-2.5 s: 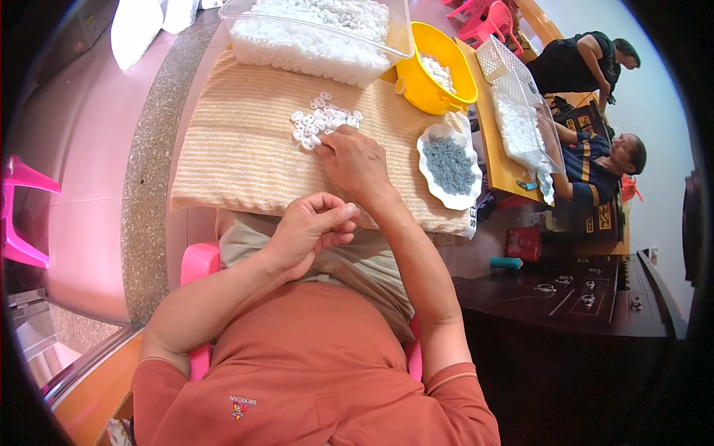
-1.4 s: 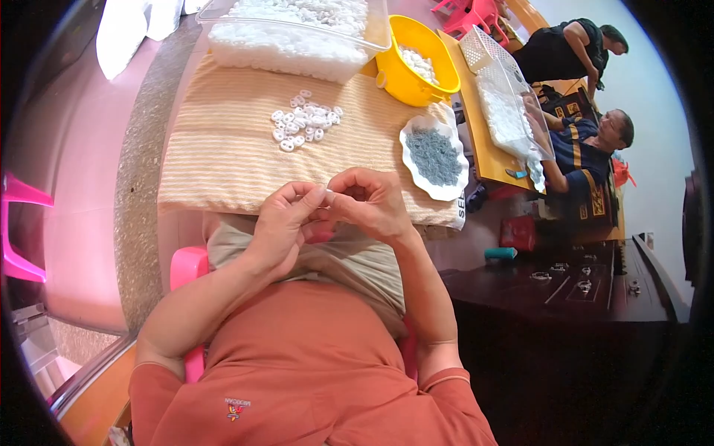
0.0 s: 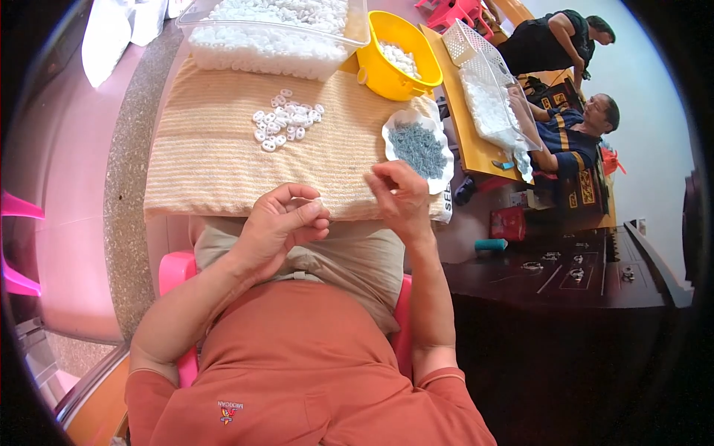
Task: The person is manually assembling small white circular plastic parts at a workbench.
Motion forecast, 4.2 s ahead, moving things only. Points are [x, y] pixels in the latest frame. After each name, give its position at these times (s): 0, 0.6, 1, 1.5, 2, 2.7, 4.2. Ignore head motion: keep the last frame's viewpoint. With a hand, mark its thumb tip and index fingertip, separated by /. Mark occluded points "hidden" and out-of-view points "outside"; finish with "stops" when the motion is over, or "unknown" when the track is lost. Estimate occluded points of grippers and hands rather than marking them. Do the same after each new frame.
right hand: [370, 178]/[375, 173] [391, 179]/[397, 166] [362, 172]/[358, 167] [360, 175]/[357, 173] [358, 174]/[358, 173] [338, 194]/[338, 188] [330, 201]/[327, 199]

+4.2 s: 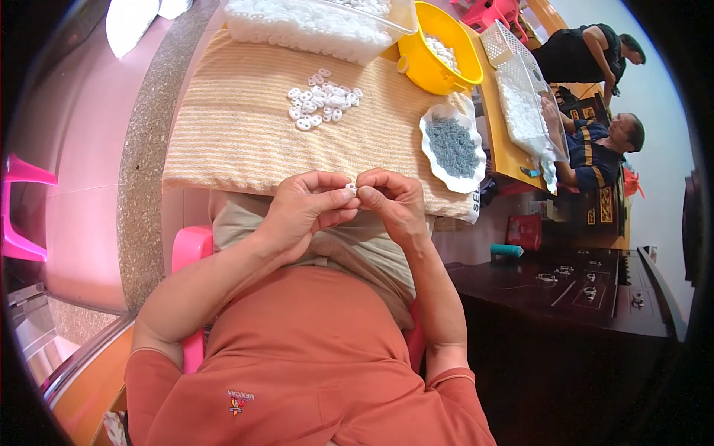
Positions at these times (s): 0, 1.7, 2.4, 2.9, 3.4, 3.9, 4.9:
small white plastic insert: [350, 187] [351, 192] [350, 187] [350, 187] [346, 180] [344, 174] hidden
right hand: [362, 189]/[359, 186] [358, 193]/[355, 193] [360, 189]/[355, 187] [359, 189]/[353, 190] [368, 160]/[362, 156] [342, 118]/[343, 113] [353, 141]/[349, 130]

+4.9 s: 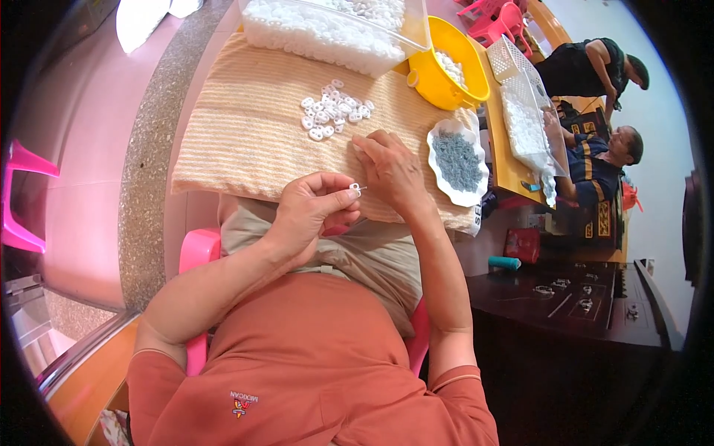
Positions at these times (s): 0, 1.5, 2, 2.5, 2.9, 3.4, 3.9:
white oval plastic housing: hidden [374, 178] [376, 176] [366, 187] stops
right hand: [363, 152]/[360, 142] [373, 187]/[370, 171] [376, 183]/[370, 170] [370, 191]/[362, 177] [366, 195]/[360, 176] stops

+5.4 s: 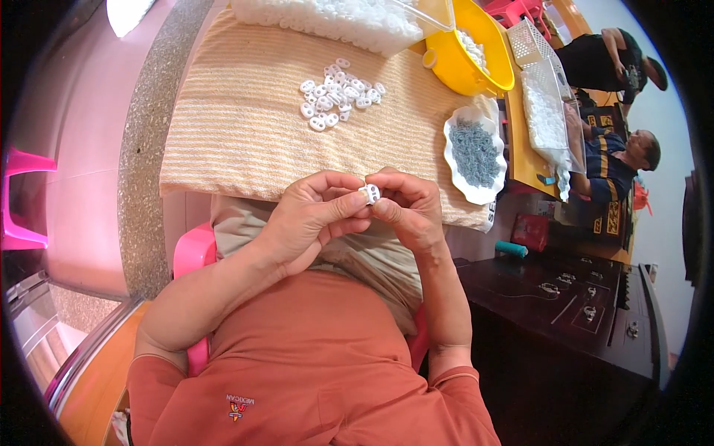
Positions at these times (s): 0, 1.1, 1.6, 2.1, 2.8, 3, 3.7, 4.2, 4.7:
left hand: [358, 194]/[361, 184] [361, 199]/[360, 200] [358, 188]/[363, 191] stops
right hand: [376, 205]/[367, 179] [370, 211]/[366, 188] [447, 130]/[447, 123] [453, 96]/[454, 88] [385, 109]/[385, 95] [377, 103]/[379, 93] [378, 103]/[381, 95] [388, 106]/[390, 105] [393, 121]/[396, 124]

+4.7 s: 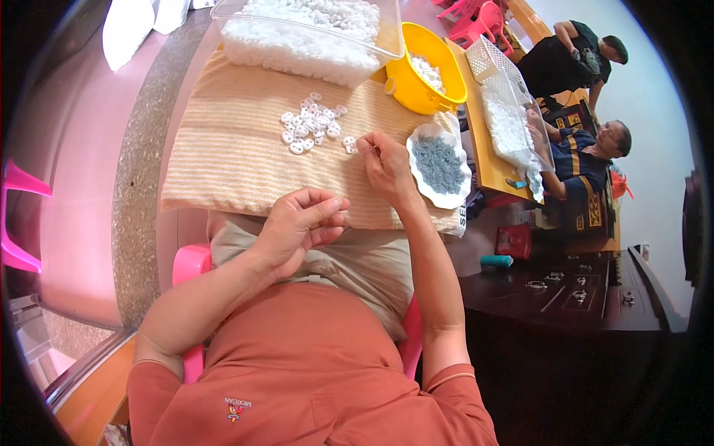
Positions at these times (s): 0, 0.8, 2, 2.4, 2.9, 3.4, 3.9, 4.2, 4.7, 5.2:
small white plastic insert: hidden [341, 202] [339, 211] [342, 211] [343, 212] [342, 211] [346, 213] stops
left hand: [334, 199]/[336, 200] [335, 203]/[336, 203] [340, 215]/[341, 209] [341, 215]/[341, 209] [341, 216]/[341, 211] [341, 216]/[341, 211] [339, 213]/[341, 208] [342, 215]/[347, 210] stops
right hand: [361, 143]/[364, 145] [348, 201]/[343, 204] [414, 177]/[421, 168] [412, 176]/[421, 168] [411, 179]/[418, 173] [416, 178]/[419, 175] [412, 178]/[414, 177] [367, 203]/[365, 202] [352, 219]/[350, 216] [352, 212]/[350, 211]

